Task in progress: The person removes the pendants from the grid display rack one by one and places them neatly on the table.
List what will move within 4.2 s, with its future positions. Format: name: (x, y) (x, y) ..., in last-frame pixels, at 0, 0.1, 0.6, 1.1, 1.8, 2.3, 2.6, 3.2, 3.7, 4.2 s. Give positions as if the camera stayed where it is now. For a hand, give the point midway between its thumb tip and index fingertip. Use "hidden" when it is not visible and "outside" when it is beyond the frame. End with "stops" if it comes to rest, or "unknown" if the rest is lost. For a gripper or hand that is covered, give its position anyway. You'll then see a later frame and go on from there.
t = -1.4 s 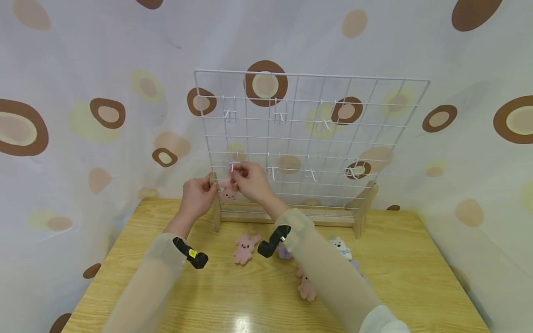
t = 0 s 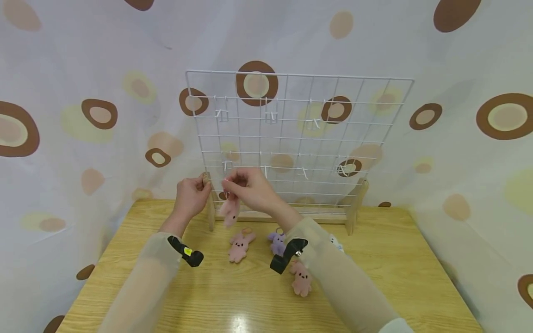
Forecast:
pink plush pendant: (230, 210) (230, 212) (247, 221) (256, 228) (267, 257) (277, 274) (282, 285) (284, 281) (279, 275) (273, 273)
right hand: (232, 186) (233, 188) (248, 199) (260, 210) (272, 239) (282, 258) (286, 269) (286, 253) (281, 245) (272, 245)

